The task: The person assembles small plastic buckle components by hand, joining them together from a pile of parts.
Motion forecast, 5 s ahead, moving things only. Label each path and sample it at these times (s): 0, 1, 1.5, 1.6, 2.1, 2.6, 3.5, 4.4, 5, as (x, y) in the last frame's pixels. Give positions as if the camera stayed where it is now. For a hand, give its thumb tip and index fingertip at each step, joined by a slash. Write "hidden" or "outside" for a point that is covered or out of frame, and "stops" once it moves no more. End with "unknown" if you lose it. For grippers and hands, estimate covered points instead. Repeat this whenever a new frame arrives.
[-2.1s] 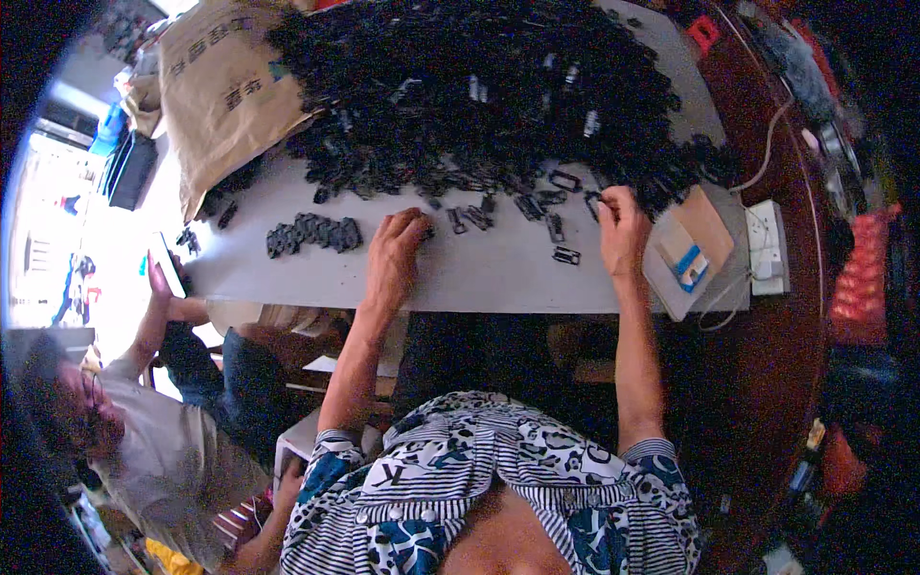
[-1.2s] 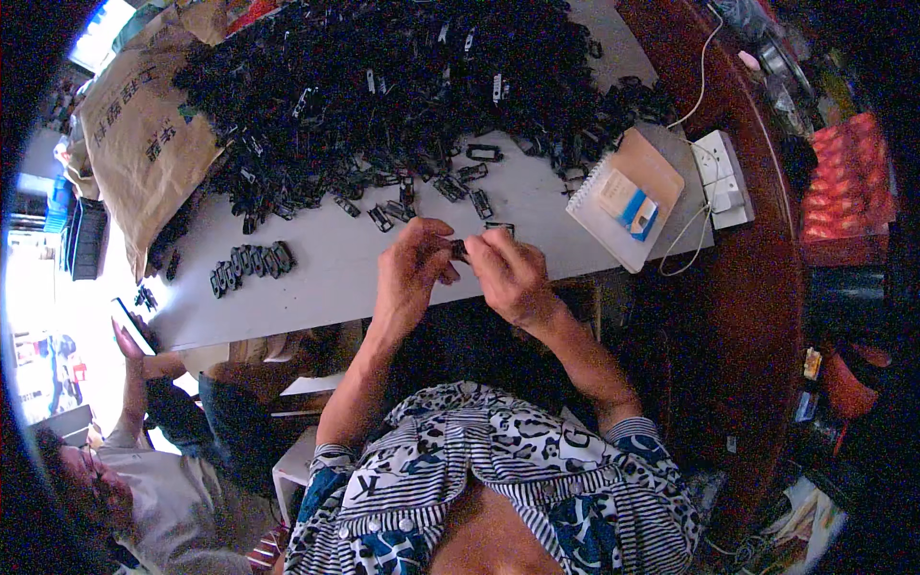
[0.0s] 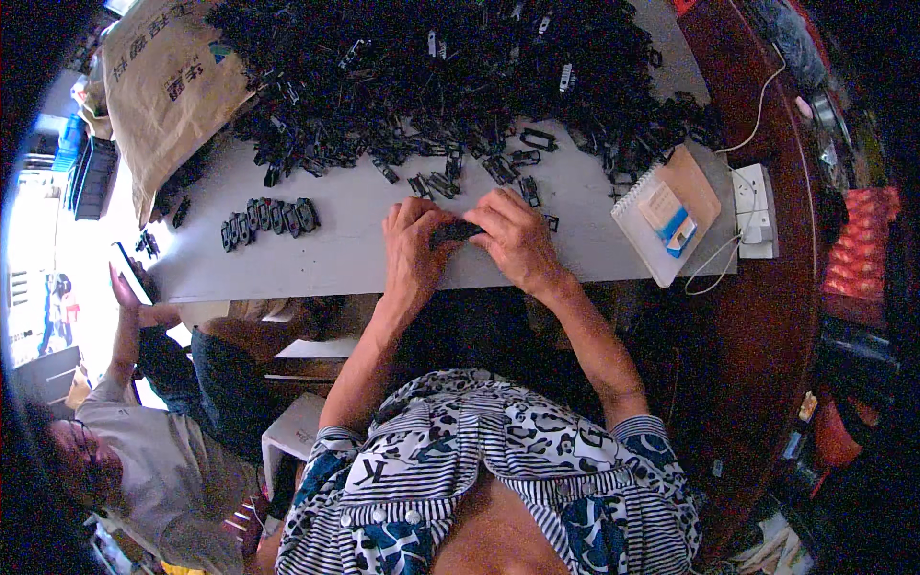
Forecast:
black plastic buckle insert: (549, 223) (565, 228) (550, 227) (537, 245) (502, 260) (520, 235) (512, 250) (513, 245) hidden
black plastic buckle frame: (538, 139) (538, 139) (538, 139) (538, 139) (563, 162) (588, 185) (531, 256) (541, 249) (512, 244)
left hand: (450, 243)/(449, 219) (353, 488)/(508, 546) (481, 254)/(497, 220) (502, 254)/(514, 222) (484, 264)/(489, 244) (500, 247)/(502, 228) (497, 256)/(494, 238) (493, 266)/(497, 232) (470, 253)/(472, 234)
right hand: (477, 243)/(469, 217) (551, 231)/(561, 204) (539, 240)/(544, 213) (531, 236)/(531, 207) (547, 147)/(537, 134) (580, 194)/(574, 174) (509, 260)/(503, 256) (524, 260)/(530, 231) (510, 254)/(513, 233)

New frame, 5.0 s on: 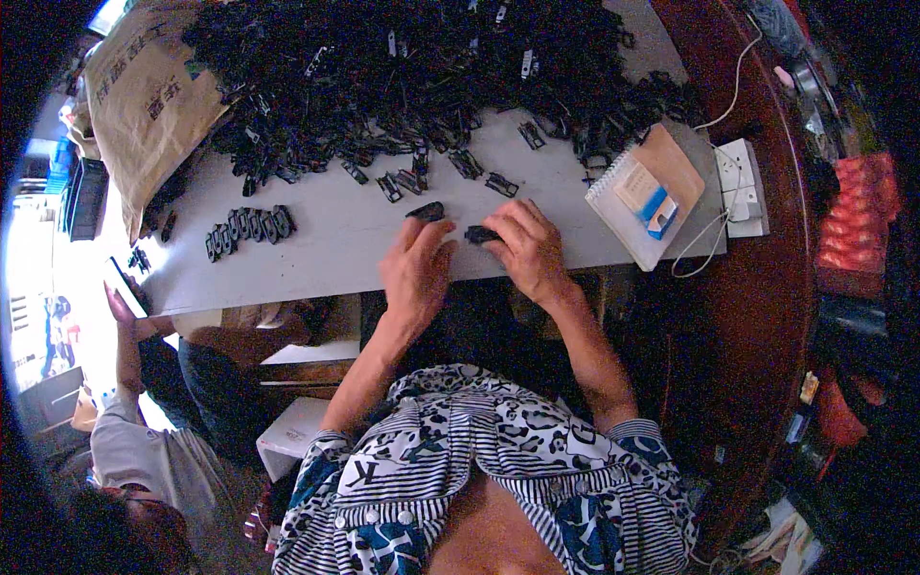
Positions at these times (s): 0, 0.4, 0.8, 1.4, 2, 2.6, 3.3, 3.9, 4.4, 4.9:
black plastic buckle frame: (425, 213) (430, 207) (443, 212) (441, 225) (440, 238) hidden hidden hidden (452, 214) (443, 224)
black plastic buckle frame: (483, 234) (428, 226) (442, 226) (453, 228) (453, 228) hidden hidden hidden (451, 232) (437, 242)
black plastic buckle frame: hidden hidden hidden hidden (556, 161) (555, 211) (516, 230) (510, 232) (484, 208) (456, 213)
black plastic buckle insert: hidden hidden hidden hidden (499, 169) (511, 210) (497, 230) hidden hidden hidden
left hand: (448, 248)/(449, 228) (413, 229)/(411, 205) (445, 239)/(431, 205) (473, 169)/(489, 153) (476, 160)/(488, 154) (490, 220)/(496, 202) (487, 236)/(491, 221) (463, 242)/(470, 219) (430, 247)/(438, 206) (419, 264)/(409, 232)
right hand: (489, 246)/(490, 224) (452, 241)/(442, 221) (536, 147)/(544, 129) (550, 145)/(554, 135) (561, 166)/(563, 148) (551, 224)/(561, 198) (526, 245)/(520, 219) (521, 246)/(516, 215) (489, 224)/(492, 199) (463, 240)/(458, 203)

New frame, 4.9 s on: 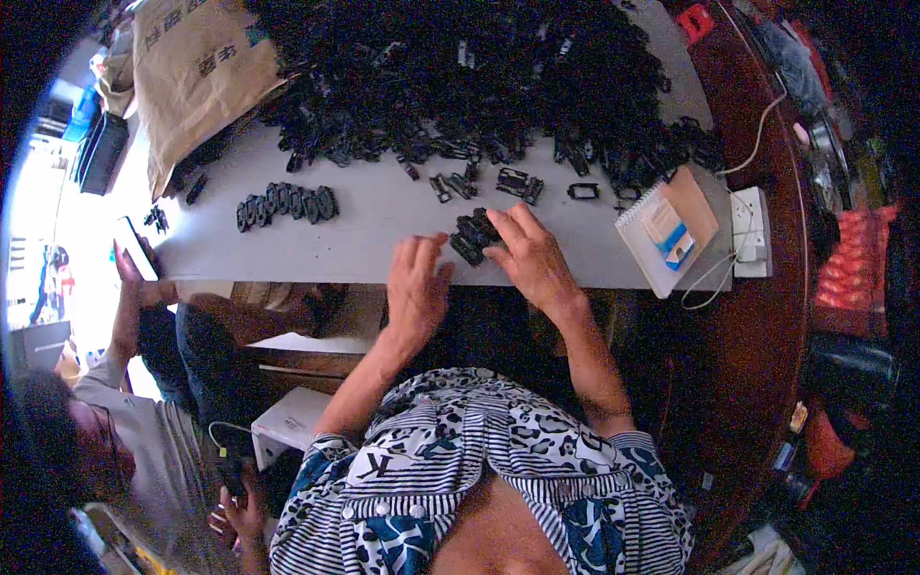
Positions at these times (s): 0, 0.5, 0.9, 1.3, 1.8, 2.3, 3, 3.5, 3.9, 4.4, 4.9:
black plastic buckle frame: (473, 233) (409, 217) (376, 197) (365, 198) hidden hidden hidden hidden hidden hidden hidden
black plastic buckle frame: (466, 249) (394, 222) (359, 202) (352, 209) hidden hidden hidden hidden hidden hidden hidden
black plastic buckle frame: (487, 224) (425, 215) (390, 194) (378, 192) hidden hidden hidden hidden hidden hidden hidden
row of assembled black buckles: (286, 204) (286, 204) (286, 204) (283, 204) (277, 202) (267, 206) stops
black plastic buckle frame: hidden hidden hidden hidden hidden hidden (543, 210) (529, 211) (530, 223) (491, 231) (477, 240)
black plastic buckle insert: hidden hidden hidden hidden hidden hidden (460, 213) (461, 224) (466, 220) (469, 230) hidden
left hand: (445, 269)/(441, 235) (388, 250)/(388, 218) (362, 229)/(355, 200) (311, 199)/(266, 186) (289, 195)/(254, 184) (419, 208)/(431, 181) (462, 216)/(469, 193) (460, 239)/(462, 215) (463, 235)/(462, 207) (464, 242)/(467, 220) (465, 254)/(471, 228)
right hand: (490, 251)/(492, 215) (433, 238)/(431, 202) (401, 209)/(397, 185) (375, 224)/(381, 186) (337, 222)/(345, 185) (509, 199)/(508, 180) (542, 214)/(541, 187) (527, 225)/(523, 199) (531, 233)/(526, 203) (488, 241)/(492, 218) (491, 254)/(491, 235)

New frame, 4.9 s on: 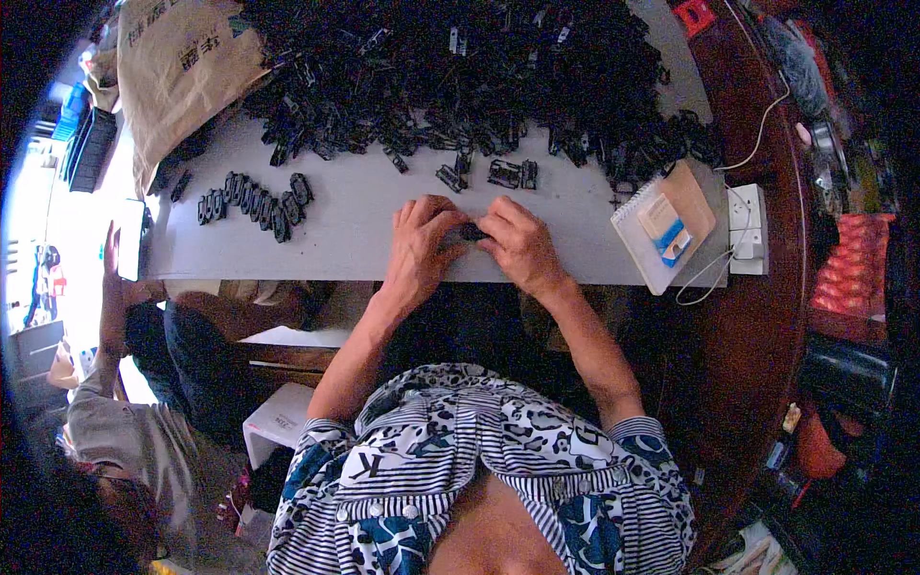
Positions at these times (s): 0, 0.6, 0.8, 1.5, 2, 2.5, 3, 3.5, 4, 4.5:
black plastic buckle insert: hidden (494, 174) (482, 186) (464, 199) (481, 202) hidden hidden hidden hidden hidden
black plastic buckle frame: hidden hidden hidden (556, 175) (518, 201) (486, 204) (474, 209) (485, 220) (485, 220) hidden
black plastic buckle insert: hidden hidden hidden hidden hidden hidden hidden (494, 168) (495, 181) (479, 179)
left hand: (457, 245)/(463, 219) (427, 168)/(435, 144) (476, 202)/(481, 174) (455, 213)/(457, 189) (469, 216)/(475, 191) (471, 218)/(472, 190) (470, 222)/(473, 193) (415, 173)/(428, 151) (477, 195)/(483, 166) (472, 190)/(479, 165)
right hand: (483, 245)/(484, 225) (509, 188)/(509, 171) (497, 198)/(498, 180) (552, 190)/(568, 180) (519, 206)/(529, 186) (496, 219)/(499, 194) (500, 208)/(498, 208) (512, 177)/(503, 160) (496, 190)/(495, 178) (544, 158)/(541, 130)

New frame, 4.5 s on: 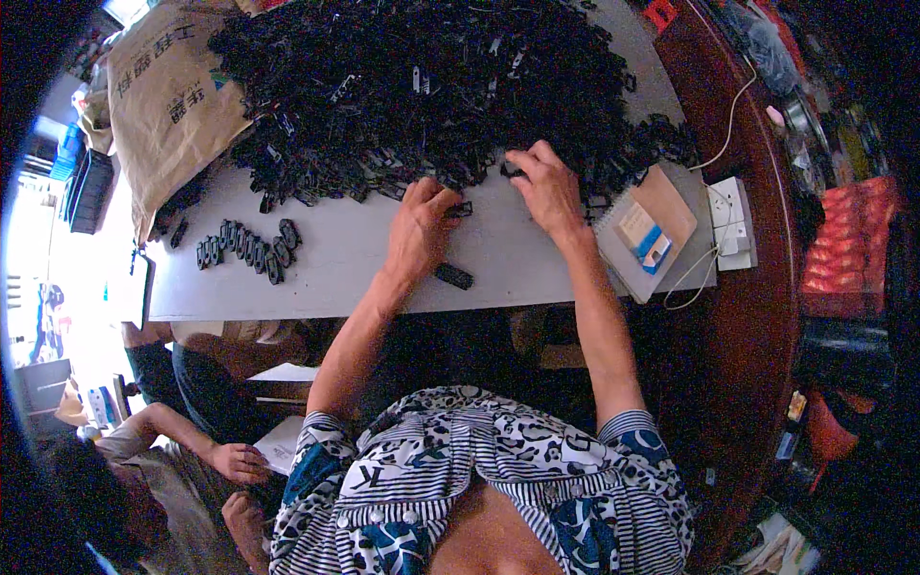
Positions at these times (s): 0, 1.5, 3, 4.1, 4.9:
black plastic buckle frame: (453, 276) (453, 276) (453, 275) (446, 262) (434, 258)
black plastic buckle insert: (457, 210) (449, 230) hidden hidden hidden
black plastic buckle frame: (513, 168) (480, 234) (480, 234) (465, 246) (448, 251)
assembled black buckle: hidden hidden (517, 213) (476, 229) (465, 241)
left hand: (452, 221)/(456, 197) (450, 238)/(446, 211) (457, 294)/(466, 271) (455, 292)/(469, 267) (451, 287)/(455, 263)
right hand: (519, 182)/(513, 156) (527, 224)/(513, 207) (524, 228)/(528, 203) (488, 234)/(489, 219) (472, 262)/(476, 225)

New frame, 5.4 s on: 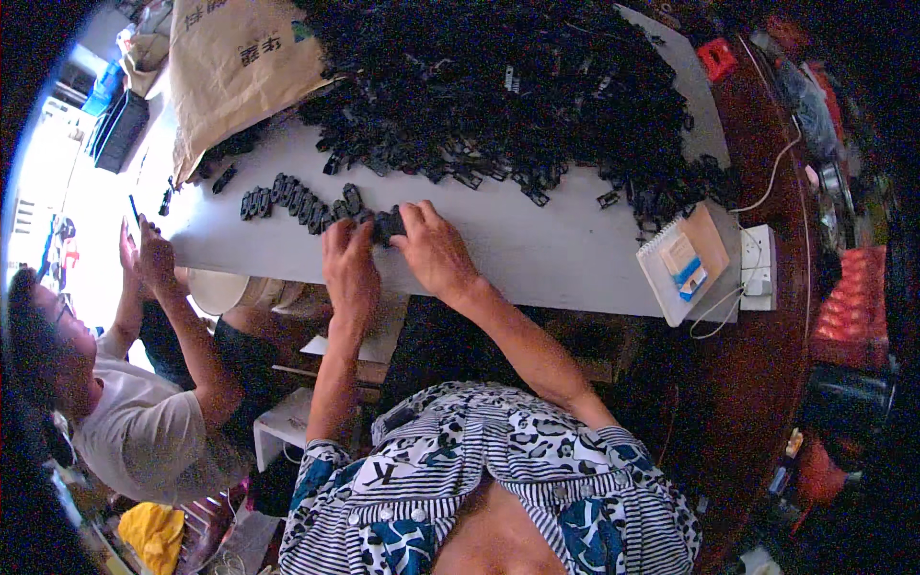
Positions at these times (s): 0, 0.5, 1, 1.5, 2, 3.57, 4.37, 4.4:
black plastic buckle insert: hidden hidden hidden hidden (483, 234) (484, 247) (494, 251) (494, 251)
left hand: (365, 246)/(369, 221) (471, 234)/(481, 211) (490, 238)/(504, 219) (468, 238)/(479, 222) (466, 242)/(477, 229) (471, 258)/(475, 236) (479, 255)/(482, 229) (479, 254)/(483, 228)
right hand: (397, 234)/(408, 217) (528, 226)/(528, 207) (590, 212)/(590, 195) (537, 231)/(533, 216) (591, 220)/(587, 193) (576, 253)/(585, 228) (568, 240)/(583, 227) (568, 240)/(583, 227)

